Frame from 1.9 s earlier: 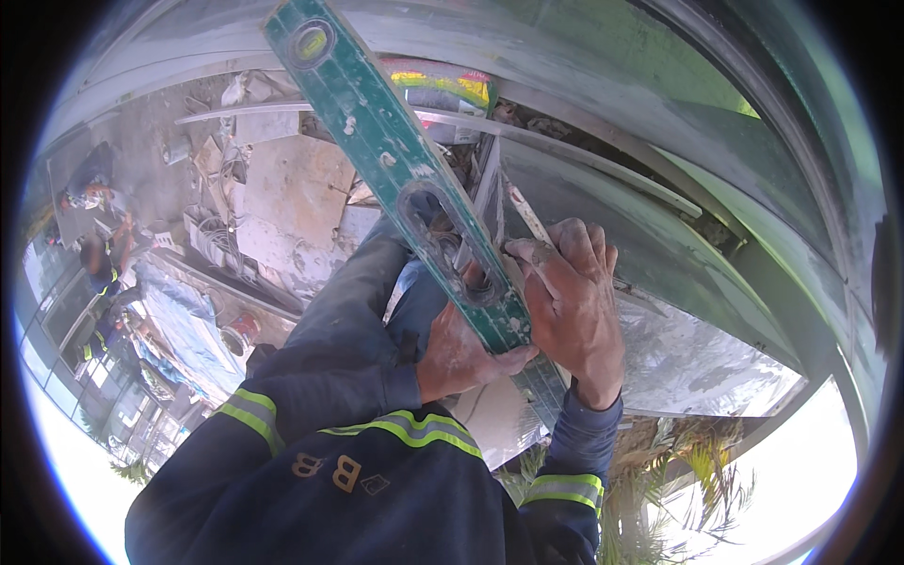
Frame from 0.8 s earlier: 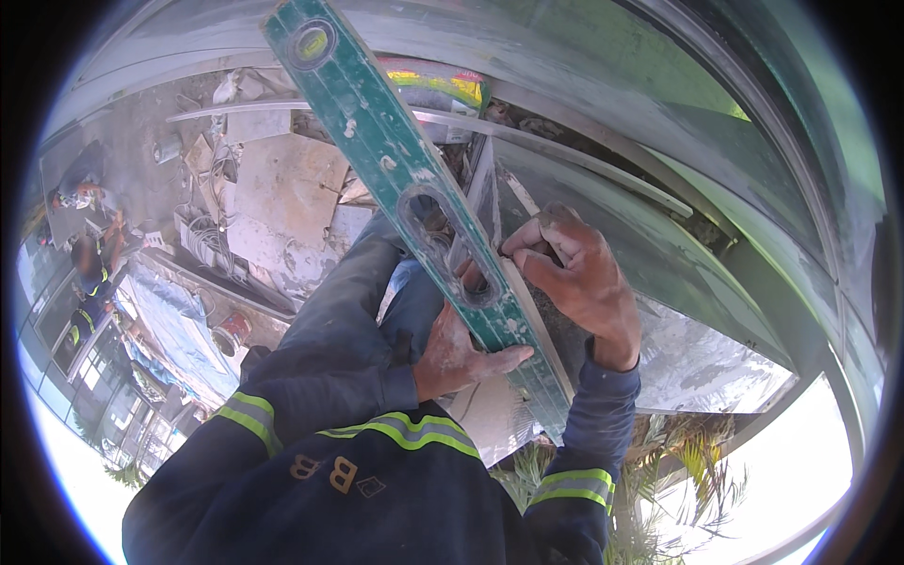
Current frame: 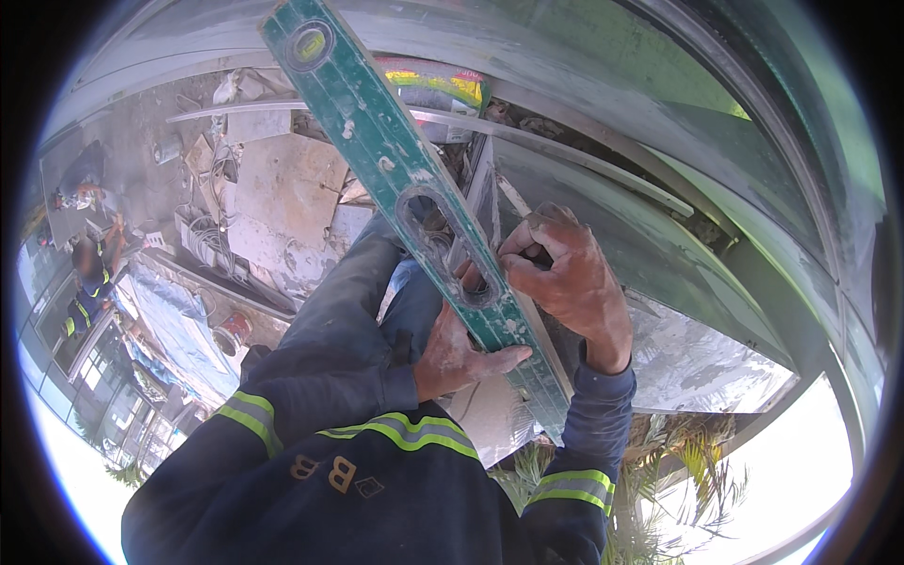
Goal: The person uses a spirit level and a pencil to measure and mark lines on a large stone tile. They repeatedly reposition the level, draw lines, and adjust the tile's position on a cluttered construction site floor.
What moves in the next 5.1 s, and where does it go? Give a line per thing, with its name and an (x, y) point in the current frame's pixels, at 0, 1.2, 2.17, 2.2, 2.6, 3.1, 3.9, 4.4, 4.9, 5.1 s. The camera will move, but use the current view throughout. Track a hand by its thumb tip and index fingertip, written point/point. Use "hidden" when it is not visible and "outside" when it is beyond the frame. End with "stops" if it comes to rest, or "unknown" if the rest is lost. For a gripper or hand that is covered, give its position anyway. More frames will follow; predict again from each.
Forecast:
green spirit level: (429, 215) (423, 223) (427, 239) (428, 239) (427, 235) (426, 234) (438, 248) (438, 253) (496, 340) (510, 362)
white pencil: (514, 199) (631, 271) (582, 339) (582, 339) (581, 334) (582, 333) (607, 363) (593, 364) (632, 440) (618, 441)
left hand: (517, 360)/(493, 274) (521, 362)/(498, 280) (513, 363)/(495, 287) (513, 362)/(496, 287) (514, 356)/(502, 298) (508, 352)/(497, 289) (500, 335)/(490, 293) (498, 335)/(487, 299) (457, 296)/(440, 252) (441, 279)/(423, 233)
right hand: (513, 267)/(512, 257) (575, 317)/(589, 288) (531, 363)/(549, 336) (530, 362)/(548, 336) (528, 357)/(546, 332) (528, 358)/(546, 333) (551, 373)/(571, 358) (537, 379)/(559, 362) (601, 429)/(615, 425) (589, 433)/(601, 431)

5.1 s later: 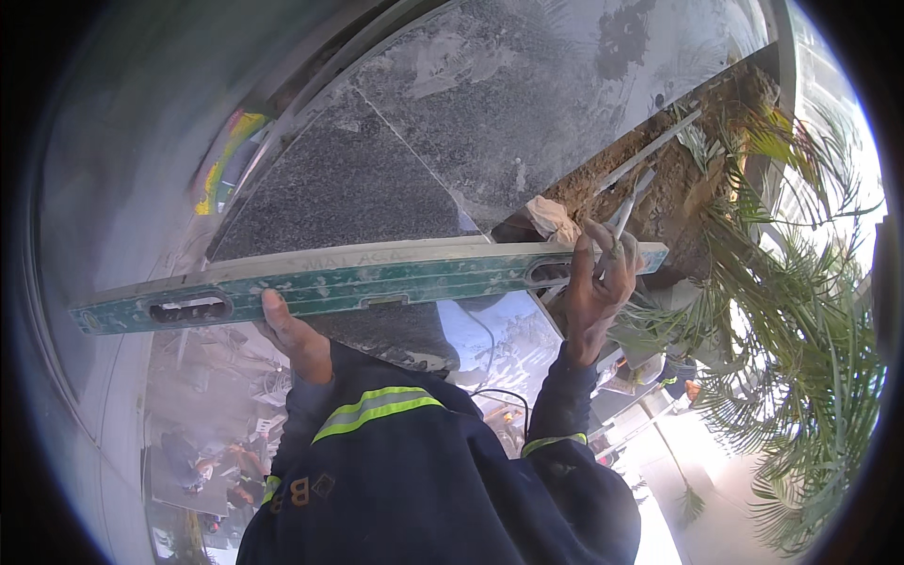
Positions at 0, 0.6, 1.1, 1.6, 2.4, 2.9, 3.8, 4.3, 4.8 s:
green spirit level: (374, 281) (440, 274) (396, 278) (321, 267) (336, 268) (343, 285) stops
white pencil: (624, 215) (573, 197) (575, 193) (617, 273) (584, 295) (587, 290) stops
left hand: (262, 295)/(251, 273) (271, 311)/(230, 275) (245, 297)/(253, 268) (309, 330)/(291, 313) (367, 328)/(367, 346) (383, 336)/(385, 330) (367, 332)/(373, 321) (379, 339)/(376, 322) (369, 333)/(370, 319)
right hand: (580, 239)/(589, 223) (551, 231)/(559, 216) (554, 224)/(559, 209) (580, 284)/(579, 272) (538, 292)/(543, 282) (551, 286)/(555, 275) (554, 284)/(553, 280) stops

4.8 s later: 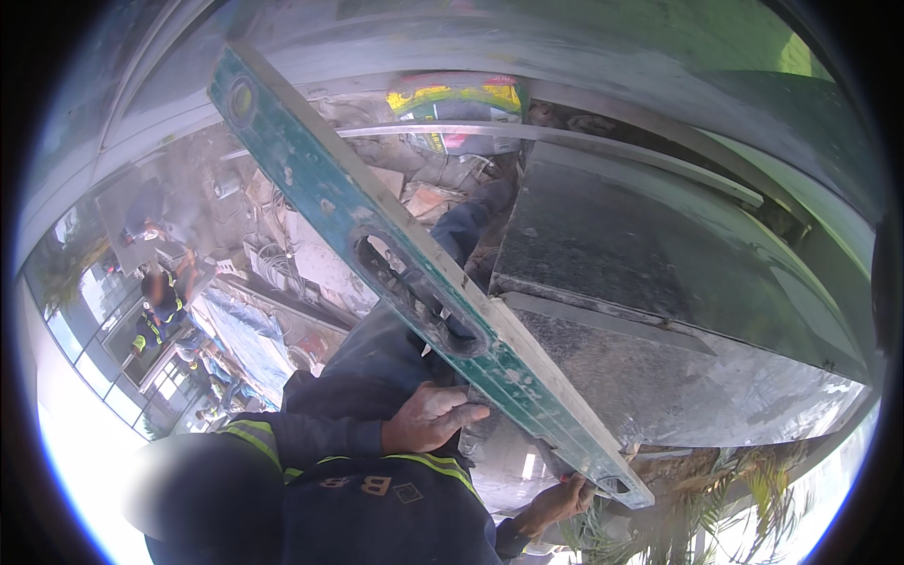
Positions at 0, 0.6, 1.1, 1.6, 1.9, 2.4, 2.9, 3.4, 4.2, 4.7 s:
green spirit level: (449, 314) (450, 308) (466, 290) (489, 282) (495, 275) (494, 274) (510, 266) (571, 268) (513, 267) (482, 287)
left hand: (482, 416)/(490, 405) (483, 416)/(494, 404) (468, 385)/(475, 376) (482, 390)/(496, 368) (493, 386)/(507, 364) (495, 385)/(511, 362) (495, 377)/(505, 357) (502, 359)/(507, 350) (498, 364)/(507, 344) (456, 365)/(476, 318)
right hand: (587, 471)/(582, 466) (586, 470)/(580, 467) (588, 471)/(580, 469) (592, 471)/(586, 470) (591, 470)/(591, 466) (591, 469)/(590, 467) (597, 470)/(597, 463) (605, 466)/(596, 466) (595, 469)/(596, 459) (596, 473)/(586, 467)

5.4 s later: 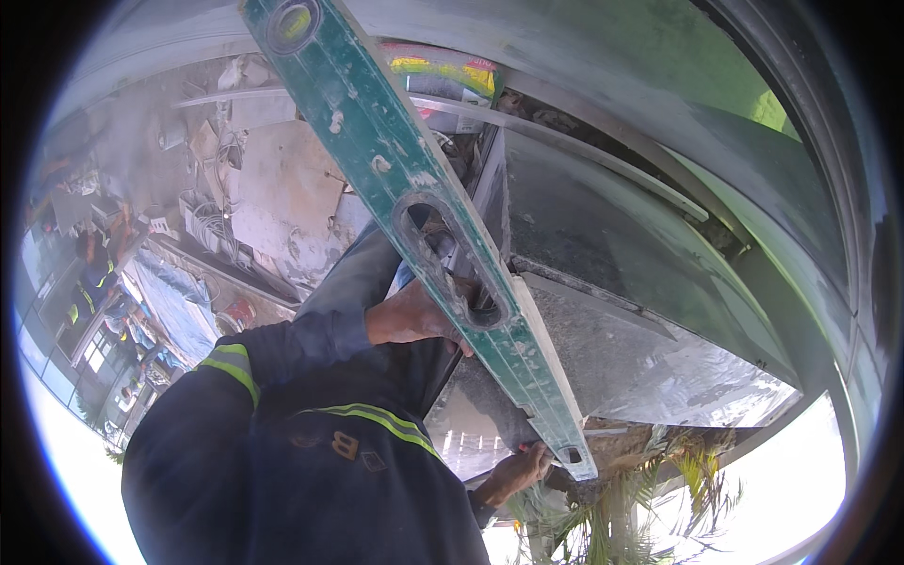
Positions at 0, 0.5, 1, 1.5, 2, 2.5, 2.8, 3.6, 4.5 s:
green spirit level: (449, 261) (437, 265) (515, 262) (548, 274) (544, 302) (549, 304) (550, 303) (552, 287) (546, 301)
white pencil: (555, 462) (554, 465) (564, 503) (543, 480) (543, 472) (551, 470) (553, 465) stops
left hand: (458, 338)/(484, 304) (454, 353)/(482, 302) (473, 361)/(491, 285) (498, 337)/(492, 288) (489, 308)/(472, 277) (493, 319)/(485, 292) (491, 347)/(498, 282) (486, 349)/(514, 307) (493, 358)/(470, 276)
right hand: (547, 444)/(535, 438) (546, 444)/(542, 437) (560, 468)/(559, 461) (539, 449)/(540, 443) (534, 442)/(534, 435) (541, 441)/(532, 436) (546, 437)/(540, 430) stops

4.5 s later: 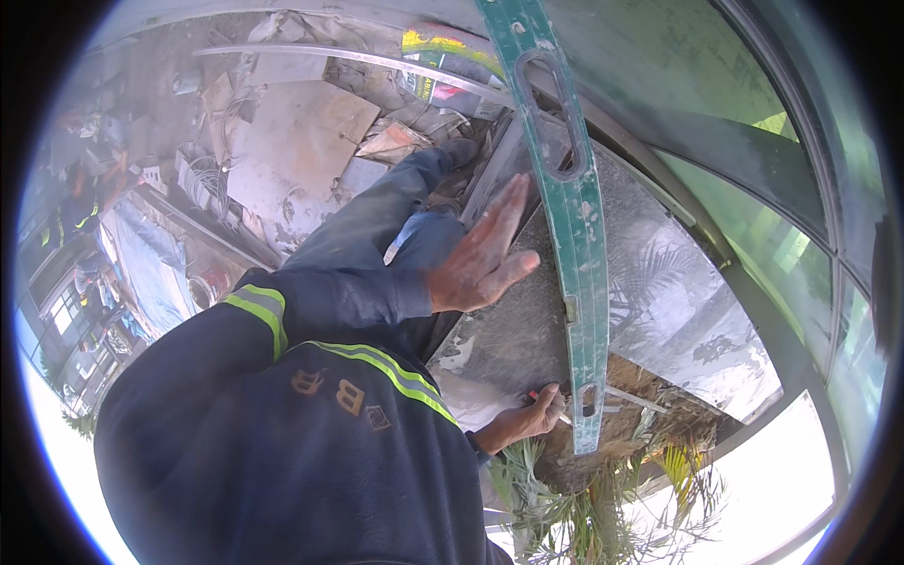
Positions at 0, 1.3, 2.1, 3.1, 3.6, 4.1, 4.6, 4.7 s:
green spirit level: (575, 226) (564, 213) (512, 175) (500, 137) (489, 135) stops
white pencil: (562, 417) (559, 414) (610, 366) (600, 213) (596, 211) (596, 211) (582, 190) (589, 196)
left hand: (535, 258)/(519, 180) (558, 262)/(535, 170) (565, 256)/(547, 186) (566, 260)/(558, 208) (568, 248)/(554, 214) (554, 254)/(523, 182) (567, 238)/(555, 215) (565, 238)/(553, 214)
right hand: (559, 386)/(543, 388) (555, 387)/(538, 390) (578, 376)/(607, 347) (602, 248)/(621, 197) (588, 236)/(607, 217) (589, 233)/(608, 217) (597, 239)/(614, 205) (599, 235)/(615, 200)

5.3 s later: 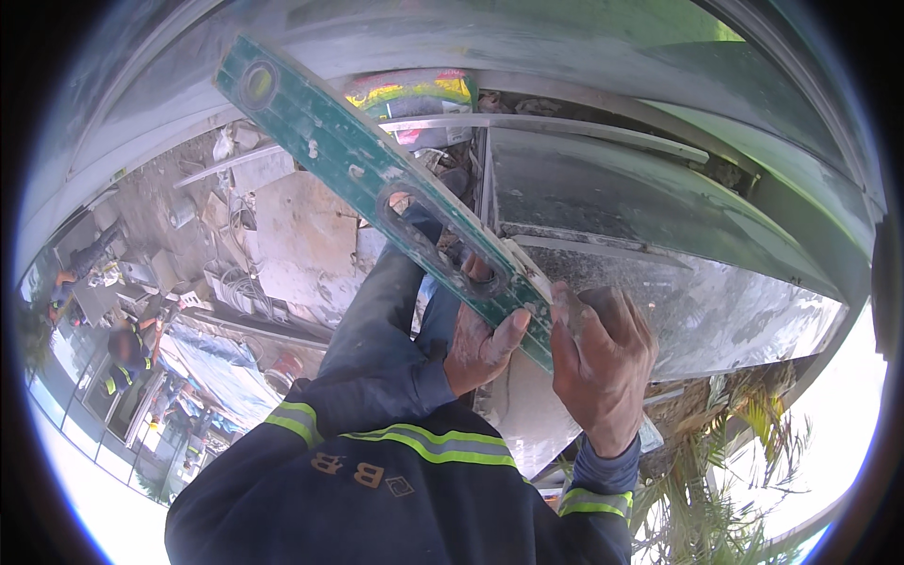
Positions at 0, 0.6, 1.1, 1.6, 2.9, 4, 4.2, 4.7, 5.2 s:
green spirit level: (431, 237) (433, 236) (436, 238) (433, 234) (439, 239) (467, 260) (481, 270) (499, 318) (512, 347)
white pencil: (530, 266) (529, 266) (549, 286) (539, 278) (542, 281) (600, 345) (569, 311) (648, 404) (671, 413)
left hand: (531, 319)/(525, 276) (530, 317)/(522, 282) (519, 319)/(519, 269) (514, 317)/(503, 252) (529, 306)/(517, 271) (510, 296)/(505, 267) (504, 287)/(498, 265) (450, 267)/(434, 240) (442, 266)/(400, 226)
right hand: (565, 329)/(565, 293) (565, 327)/(564, 300) (572, 331)/(576, 297) (568, 324)/(568, 295) (566, 330)/(567, 299) (612, 378)/(615, 359) (588, 355)/(591, 331) (649, 430)/(658, 415) (650, 434)/(668, 431)

